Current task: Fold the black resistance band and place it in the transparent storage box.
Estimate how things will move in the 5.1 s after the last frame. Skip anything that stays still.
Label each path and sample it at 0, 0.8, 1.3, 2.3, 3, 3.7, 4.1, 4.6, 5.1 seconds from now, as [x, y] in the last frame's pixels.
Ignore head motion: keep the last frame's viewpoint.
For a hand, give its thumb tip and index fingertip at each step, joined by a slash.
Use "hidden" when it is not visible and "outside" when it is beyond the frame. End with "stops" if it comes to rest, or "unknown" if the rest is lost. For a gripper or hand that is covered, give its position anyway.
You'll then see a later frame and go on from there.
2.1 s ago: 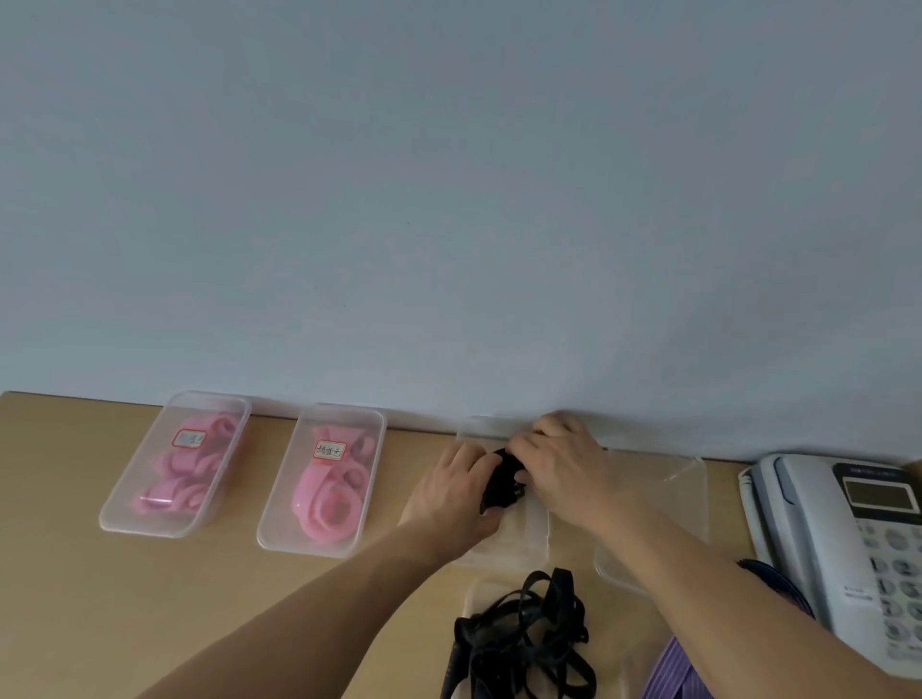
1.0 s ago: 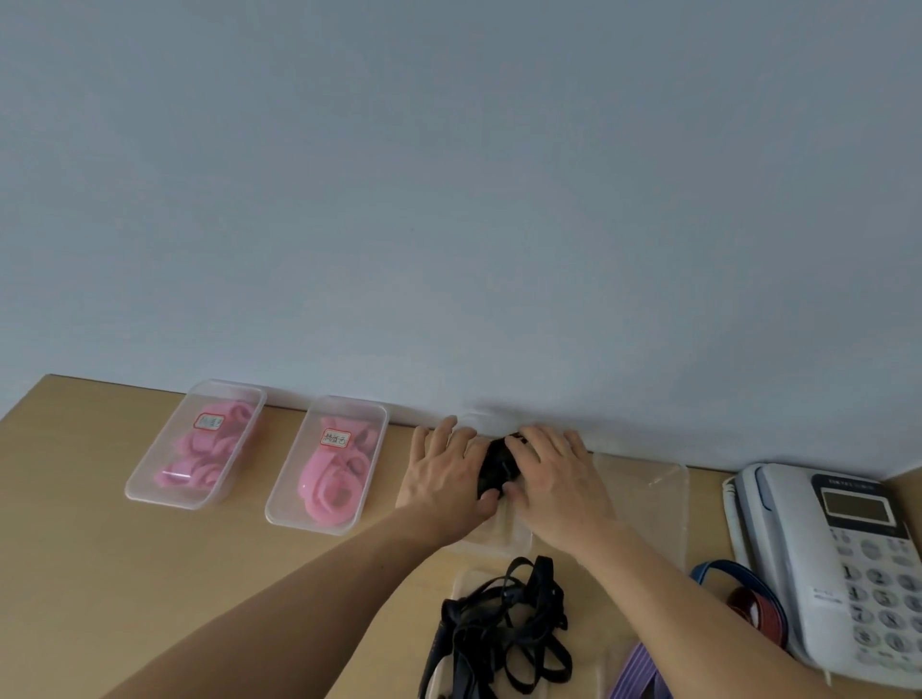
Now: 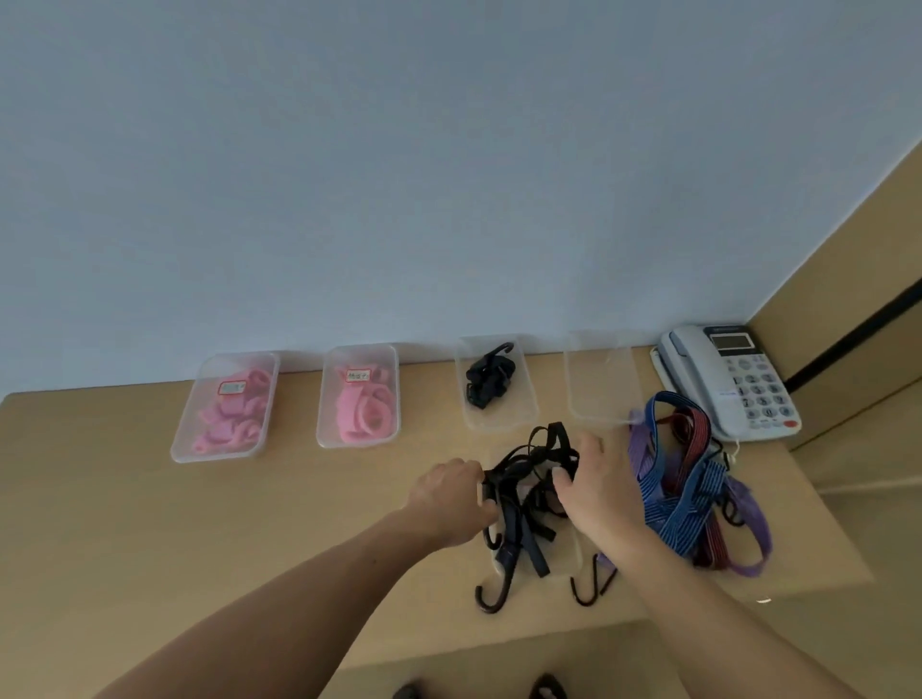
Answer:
black resistance band with hooks: [524, 497] [508, 476] [590, 458] [584, 423] [574, 399] [497, 352] [518, 350] [547, 389] [521, 366]
left hand: [491, 496]/[479, 474] [529, 504]/[519, 533] [639, 372]/[630, 404] [500, 382]/[571, 239] [482, 383]/[465, 373] [467, 276]/[499, 333] [481, 305]/[475, 355] [436, 326]/[436, 348] [413, 294]/[440, 332]
right hand: [558, 465]/[572, 446] [525, 512]/[513, 496] [603, 367]/[598, 365] [533, 329]/[534, 368] [545, 348]/[529, 315] [516, 346]/[506, 292] [516, 379]/[522, 403] [512, 342]/[492, 311] [534, 321]/[524, 318]

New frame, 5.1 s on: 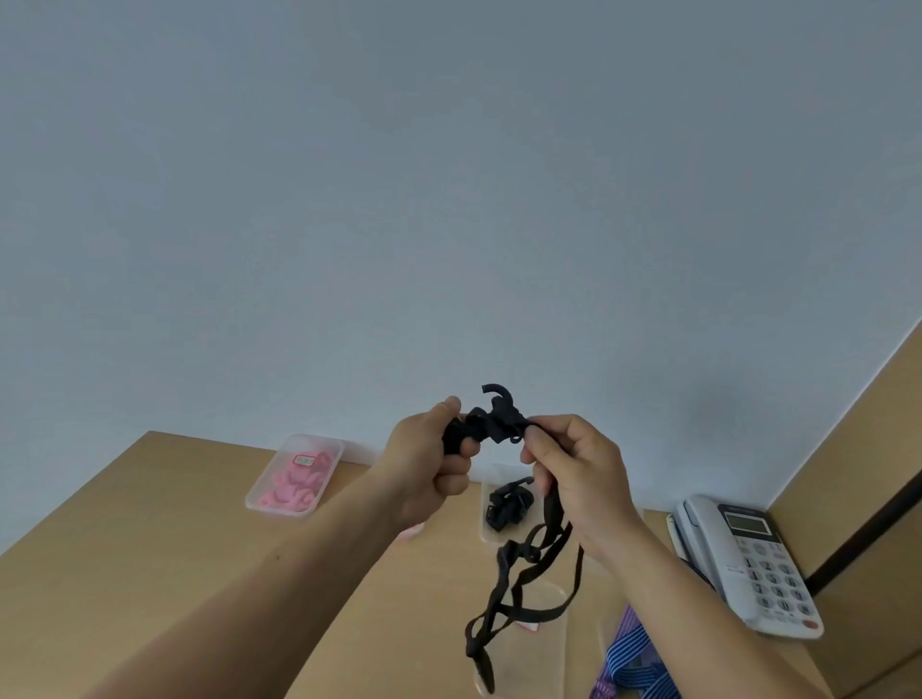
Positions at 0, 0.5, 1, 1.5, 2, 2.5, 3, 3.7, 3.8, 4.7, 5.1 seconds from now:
black resistance band with hooks: [530, 483] [523, 571] [506, 454] [511, 440] [507, 452] [503, 448] [514, 493] [497, 418] [501, 430] [537, 429] [538, 442]
left hand: [458, 401]/[470, 427] [526, 520]/[500, 549] [459, 423]/[467, 454] [473, 411]/[492, 434] [509, 470]/[508, 494] [517, 428]/[493, 444] [503, 442]/[503, 471] [477, 415]/[470, 396] [475, 425]/[477, 403] [519, 451]/[500, 434] [531, 461]/[505, 456]
right hand: [530, 432]/[523, 428] [523, 568]/[512, 557] [501, 445]/[498, 434] [522, 437]/[528, 447] [497, 474]/[503, 483] [483, 474]/[504, 464] [506, 458]/[532, 444] [523, 483]/[520, 472] [526, 465]/[533, 472] [554, 426]/[541, 413] [551, 417]/[558, 413]

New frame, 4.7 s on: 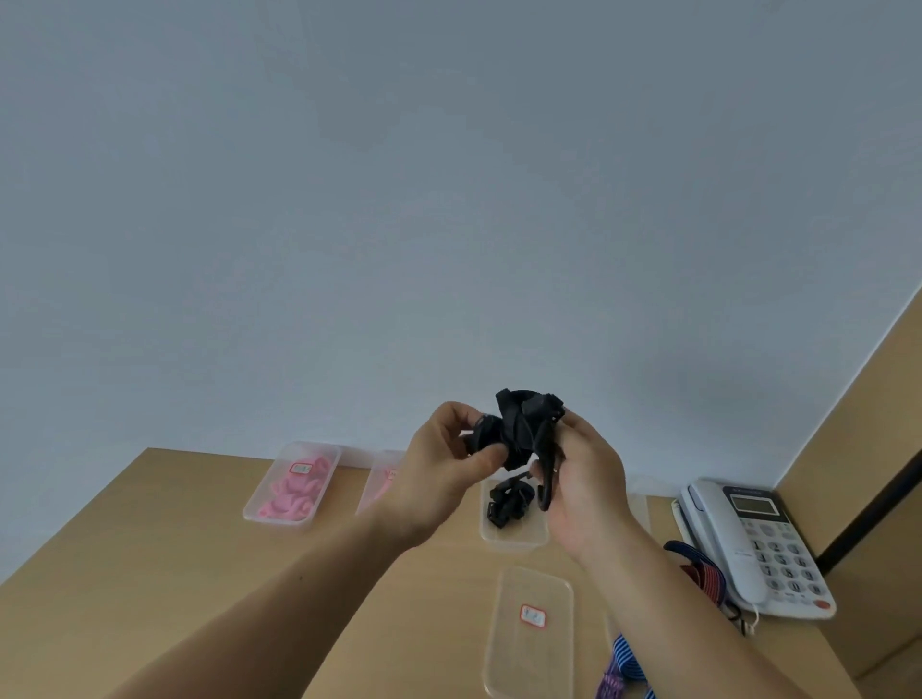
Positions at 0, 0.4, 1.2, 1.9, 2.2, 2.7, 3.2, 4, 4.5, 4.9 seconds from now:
black resistance band with hooks: [521, 427] [526, 439] [474, 428] [498, 455] [512, 479] [507, 529] [511, 535] stops
left hand: [503, 450]/[485, 433] [518, 460]/[492, 456] [473, 453]/[466, 463] [494, 487]/[513, 474] [495, 473]/[479, 452] [503, 525]/[497, 508] [505, 530]/[498, 515] [536, 529]/[521, 493] [535, 533]/[522, 478] [534, 528]/[510, 489]
right hand: [540, 422]/[525, 410] [536, 414]/[545, 408] [468, 442]/[473, 444] [490, 468]/[504, 448] [522, 482]/[521, 461] [511, 524]/[506, 505] [519, 527]/[503, 505] [537, 538]/[533, 514] [527, 500]/[516, 463] [528, 506]/[521, 480]

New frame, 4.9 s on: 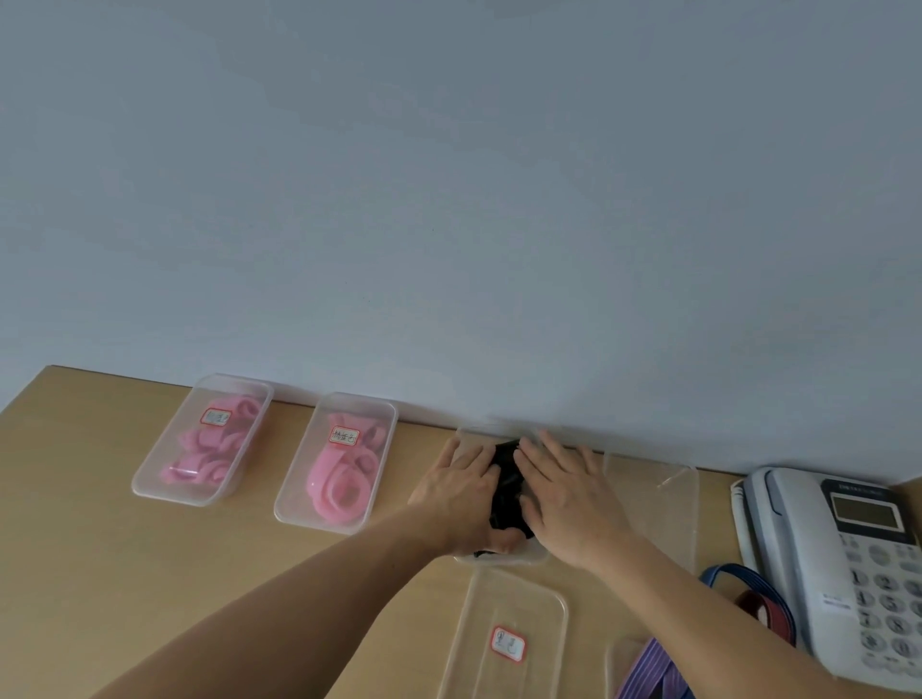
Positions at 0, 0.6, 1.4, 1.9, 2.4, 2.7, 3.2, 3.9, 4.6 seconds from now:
transparent box lid with red-bordered label: [504, 650] [504, 650] [504, 650] [504, 650] [504, 650] [504, 650] [504, 650] [508, 656] [511, 500]
left hand: [524, 528]/[501, 455] [521, 529]/[508, 446] [515, 500]/[506, 435] [507, 517]/[507, 463] [511, 509]/[508, 439] [513, 512]/[509, 436] [468, 535]/[473, 480] [454, 629]/[459, 578] [451, 463]/[438, 489]
right hand: [521, 491]/[517, 446] [514, 489]/[515, 440] [510, 477]/[518, 433] [508, 484]/[519, 442] [500, 484]/[516, 434] [501, 486]/[517, 431] [528, 578]/[543, 550] [474, 649]/[559, 649] [513, 458]/[550, 441]

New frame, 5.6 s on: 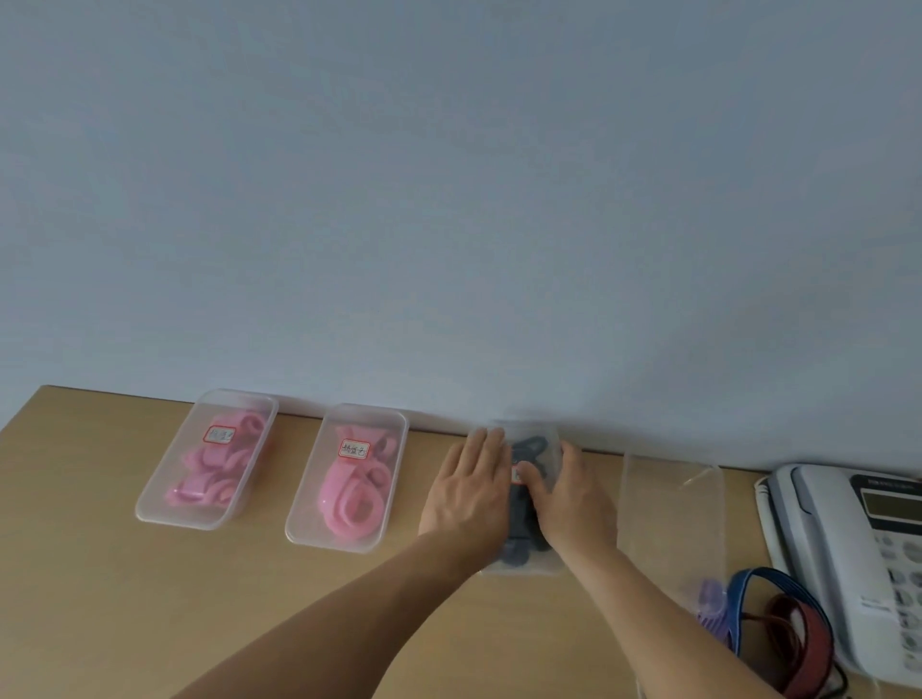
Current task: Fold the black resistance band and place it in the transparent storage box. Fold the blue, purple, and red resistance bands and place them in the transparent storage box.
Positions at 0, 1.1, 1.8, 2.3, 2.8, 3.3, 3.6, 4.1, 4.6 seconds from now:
transparent box lid with red-bordered label: [516, 496] [513, 503] [511, 501] [510, 497] [508, 495] [492, 492] [490, 491] [491, 491] [503, 513]
left hand: [500, 482]/[498, 428] [544, 507]/[524, 439] [528, 491]/[525, 437] [530, 492]/[525, 439] [530, 495]/[525, 439] [515, 488]/[496, 430] [499, 490]/[485, 432] [504, 495]/[490, 434] [605, 588]/[616, 532]
right hand: [523, 461]/[556, 444] [562, 435]/[555, 474] [555, 495]/[540, 521] [551, 541]/[540, 560] [550, 531]/[546, 558] [540, 506]/[536, 540] [543, 504]/[531, 536] [545, 501]/[541, 534] [695, 633]/[694, 618]

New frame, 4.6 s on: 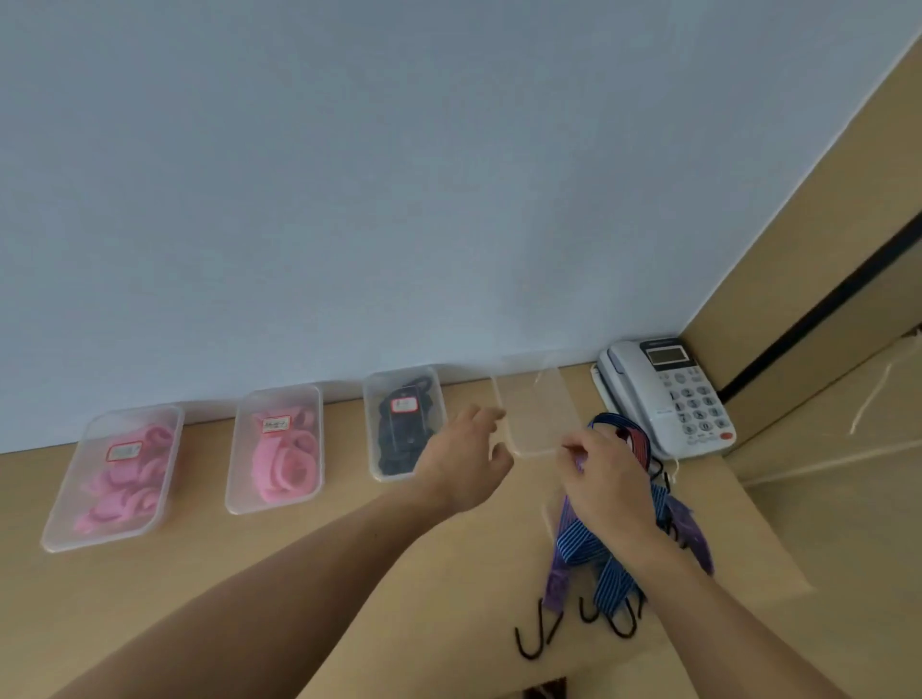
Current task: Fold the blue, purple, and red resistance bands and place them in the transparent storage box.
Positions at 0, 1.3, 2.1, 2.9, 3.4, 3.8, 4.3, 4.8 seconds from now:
blue striped resistance band: [608, 548] [769, 468] [773, 437] [749, 391] [718, 386] [686, 378] [708, 381] [694, 395]
left hand: [500, 441]/[500, 408] [654, 411]/[655, 408] [687, 336]/[715, 294] [679, 254]/[700, 259] [699, 283]/[694, 324] [662, 296]/[682, 325] [638, 330]/[651, 315] [598, 360]/[655, 305]
right hand: [561, 448]/[560, 442] [757, 363]/[752, 340] [729, 307]/[718, 307] [792, 292]/[711, 326] [698, 329]/[689, 333] [693, 317]/[657, 360] [728, 292]/[699, 372] [689, 314]/[694, 355]

